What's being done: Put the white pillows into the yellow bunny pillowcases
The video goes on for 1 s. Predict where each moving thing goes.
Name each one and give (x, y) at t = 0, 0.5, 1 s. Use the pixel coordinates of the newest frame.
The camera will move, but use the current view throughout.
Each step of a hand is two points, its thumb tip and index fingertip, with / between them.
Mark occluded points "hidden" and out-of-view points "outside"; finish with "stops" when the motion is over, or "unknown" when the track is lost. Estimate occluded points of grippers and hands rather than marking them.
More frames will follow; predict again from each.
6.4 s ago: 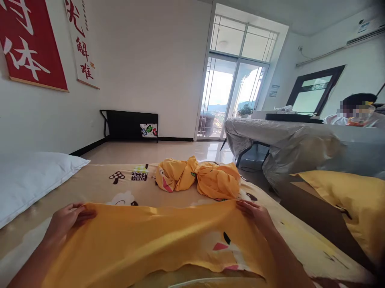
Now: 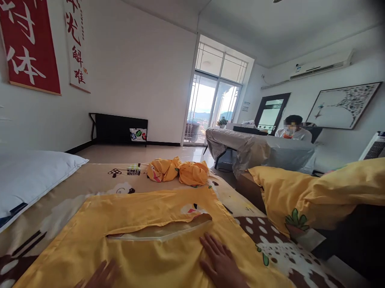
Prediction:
right hand: (200, 259)/(200, 238) (235, 233)/(233, 223) (192, 201)/(190, 194)

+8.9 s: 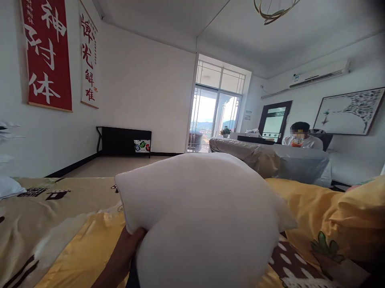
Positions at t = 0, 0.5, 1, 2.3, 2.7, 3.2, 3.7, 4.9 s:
yellow bunny pillowcase: (90, 256) (90, 256) (90, 256) (90, 256) outside outside outside outside
white pillow with dark stripe: (205, 216) (199, 222) (189, 231) (192, 227) (203, 228) (198, 221) (190, 218) (190, 214)

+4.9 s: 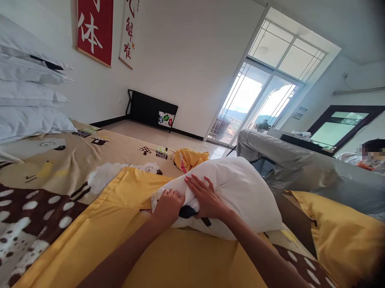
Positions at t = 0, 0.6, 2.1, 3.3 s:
yellow bunny pillowcase: (162, 256) (162, 256) (162, 256) (140, 232)
white pillow with dark stripe: (226, 198) (232, 204) (256, 230) (254, 234)
left hand: (175, 202)/(180, 202) (180, 214)/(183, 216) (170, 231)/(167, 241) (164, 205)/(173, 199)
right hand: (194, 213)/(185, 182) (192, 213)/(189, 200) (204, 211)/(196, 203) (200, 226)/(193, 213)

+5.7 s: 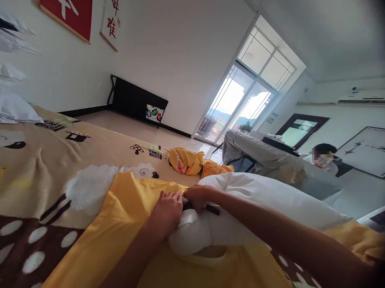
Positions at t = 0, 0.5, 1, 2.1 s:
yellow bunny pillowcase: (135, 236) hidden hidden outside
white pillow with dark stripe: (247, 210) (256, 221) (267, 226) (267, 235)
right hand: (201, 210)/(195, 208) (202, 212)/(196, 200) (205, 215)/(198, 199) (236, 263)/(217, 242)

